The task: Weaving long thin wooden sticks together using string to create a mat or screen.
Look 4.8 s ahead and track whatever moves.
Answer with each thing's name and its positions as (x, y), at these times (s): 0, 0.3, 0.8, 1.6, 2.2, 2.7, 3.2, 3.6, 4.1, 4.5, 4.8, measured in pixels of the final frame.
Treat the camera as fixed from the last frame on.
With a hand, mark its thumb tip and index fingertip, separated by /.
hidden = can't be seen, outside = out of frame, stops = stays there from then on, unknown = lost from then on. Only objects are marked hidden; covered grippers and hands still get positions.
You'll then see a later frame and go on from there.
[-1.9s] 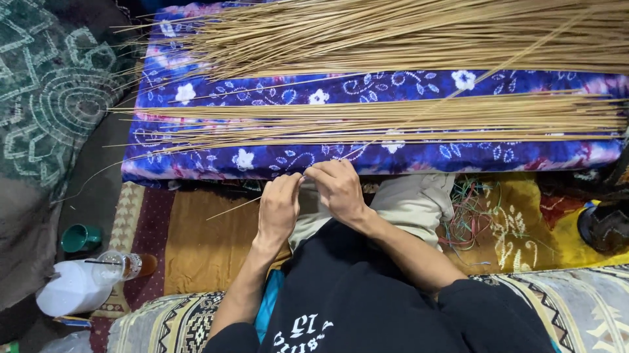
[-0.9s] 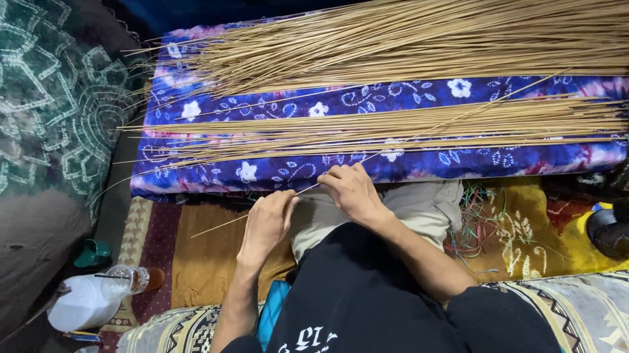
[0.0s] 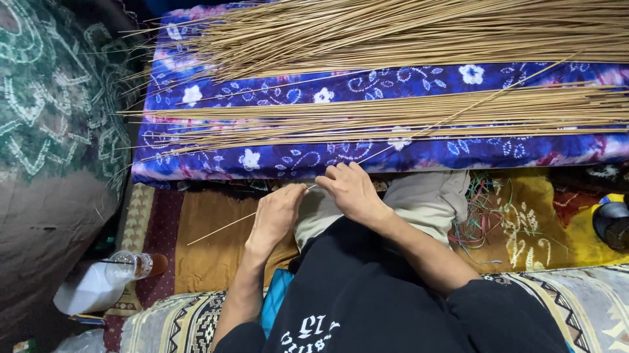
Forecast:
long thin wooden stick: (367, 159) (365, 158) (367, 154) (332, 168) (330, 162) (324, 172) (305, 173) (303, 180) (303, 195) (293, 195) (291, 196)
left hand: (304, 192)/(307, 190) (303, 191)/(307, 190) (304, 192)/(307, 189) (296, 190)/(296, 189) (291, 184)/(291, 185) (309, 183)/(308, 181) (286, 186)/(287, 185) (304, 183)/(307, 179) (310, 195)/(315, 189) (297, 198)/(303, 191) (295, 199)/(301, 194)
right hand: (319, 182)/(323, 186) (318, 183)/(320, 187) (317, 183)/(317, 185) (337, 165)/(338, 166) (339, 157)/(338, 158) (327, 167)/(326, 167) (357, 148)/(356, 149) (331, 163)/(329, 165) (315, 184)/(318, 184) (339, 163)/(340, 167) (337, 166)/(339, 168)

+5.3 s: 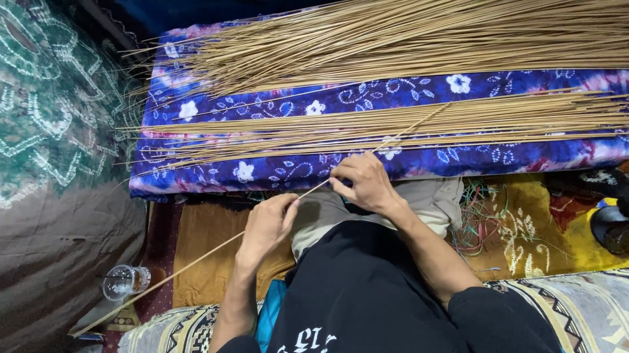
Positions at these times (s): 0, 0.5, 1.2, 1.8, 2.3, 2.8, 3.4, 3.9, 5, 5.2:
long thin wooden stick: (283, 207) (284, 219) (280, 221) (277, 222) (275, 224) (270, 227) (259, 207) (266, 194) (271, 199) (281, 207)
left hand: (297, 204)/(299, 199) (308, 201)/(314, 200) (302, 204)/(311, 204) (301, 205)/(310, 205) (301, 207)/(310, 206) (301, 206)/(310, 203) (312, 181)/(311, 188) (323, 167)/(327, 173) (322, 176)/(329, 177) (330, 182)/(338, 180)
right hand: (330, 177)/(332, 178) (316, 194)/(324, 193) (317, 193)/(322, 194) (316, 199)/(319, 197) (316, 198)/(320, 198) (320, 193)/(319, 195) (331, 170)/(332, 170) (343, 162)/(339, 163) (357, 160)/(357, 160) (337, 177)/(338, 176)

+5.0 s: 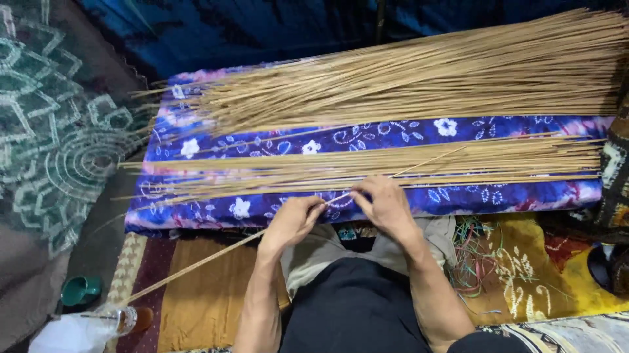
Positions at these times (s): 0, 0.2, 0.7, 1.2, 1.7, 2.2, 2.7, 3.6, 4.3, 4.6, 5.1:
long thin wooden stick: (270, 229) (280, 238) (269, 232) (255, 229) (233, 243) (256, 228) (255, 229) (379, 161) hidden hidden hidden
long thin wooden stick: (323, 129) (323, 129) (323, 129) (323, 129) (323, 129) (323, 129) (323, 129) (323, 129) (323, 129) (323, 129) (346, 134)
left hand: (320, 208)/(327, 209) (328, 214)/(335, 212) (320, 207)/(327, 208) (302, 210)/(310, 213) (325, 205)/(332, 203) (322, 196)/(329, 193) (326, 200)/(329, 198) (347, 155)/(351, 153) (335, 145)/(335, 139) (322, 128)/(321, 121) (322, 134)/(320, 131)
right hand: (353, 194)/(353, 193) (334, 209)/(335, 208) (359, 193)/(357, 191) (374, 185)/(374, 184) (350, 194)/(346, 194) (382, 172)/(377, 172) (387, 178)/(379, 178) (444, 153)/(442, 152) (417, 139)/(417, 134) (402, 121)/(402, 115) (395, 123)/(398, 122)

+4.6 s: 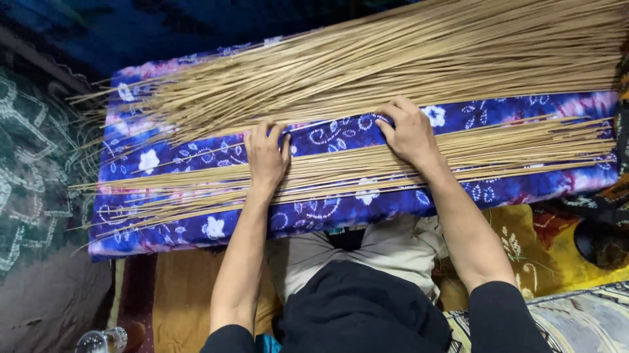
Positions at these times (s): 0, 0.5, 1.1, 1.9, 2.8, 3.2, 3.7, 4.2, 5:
long thin wooden stick: (314, 124) (318, 132) (323, 172) (303, 178) (365, 158) (380, 150) (389, 149) (401, 149) (408, 143)
left hand: (289, 136)/(286, 128) (289, 142)/(287, 139) (251, 210)/(255, 206) (147, 323)/(148, 310) (280, 239)/(286, 235) (283, 233)/(288, 229) (265, 242)/(272, 246) (273, 234)/(276, 230) (260, 237)/(267, 238)
right hand: (379, 123)/(377, 116) (371, 123)/(374, 122) (379, 160)/(380, 159) (316, 180)/(309, 177) (311, 208)/(310, 208) (297, 218)/(293, 218) (305, 212)/(299, 214) (303, 210)/(300, 210) (305, 207)/(302, 207)

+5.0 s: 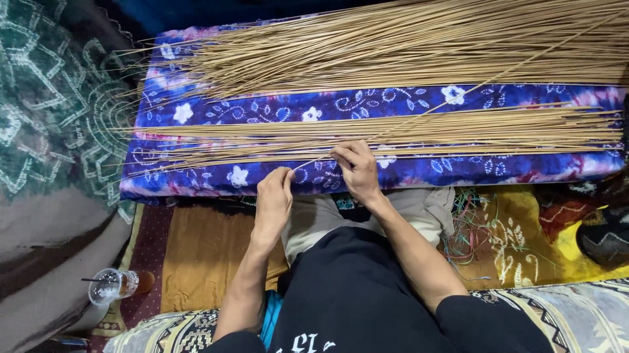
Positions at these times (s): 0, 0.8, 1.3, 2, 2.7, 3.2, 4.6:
long thin wooden stick: (432, 110) (435, 108) (419, 106) (391, 134) (381, 138) (364, 150) (346, 161)
left hand: (290, 171)/(295, 176) (292, 170)/(297, 172) (306, 182)/(307, 183) (309, 182)/(310, 184) (286, 180)/(290, 183) (309, 182)/(314, 184) (310, 183)/(313, 180)
right hand: (332, 153)/(329, 154) (333, 152)/(329, 152) (315, 172)/(315, 171) (326, 168)/(323, 168) (349, 152)/(345, 153) (341, 161)/(339, 161) (347, 162)/(340, 162)

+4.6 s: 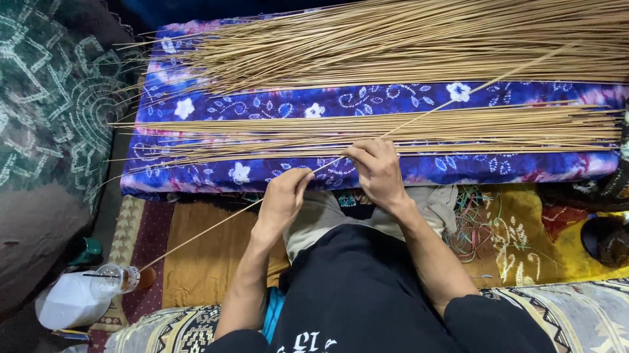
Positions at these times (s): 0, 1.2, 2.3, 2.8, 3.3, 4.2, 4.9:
long thin wooden stick: (349, 154) (346, 152) (338, 156) (337, 160) (314, 178) (303, 169) (261, 200)
left hand: (312, 176)/(315, 173) (297, 176)/(302, 176) (302, 176)/(307, 174) (300, 177)/(307, 178) (316, 181)/(317, 183) (299, 171)/(301, 173) (310, 178)/(310, 182)
right hand: (349, 155)/(342, 155) (385, 136)/(379, 136) (387, 138)/(384, 140) (389, 139)/(387, 139) (365, 154)/(364, 155) (370, 143)/(374, 144) (362, 154)/(366, 153)

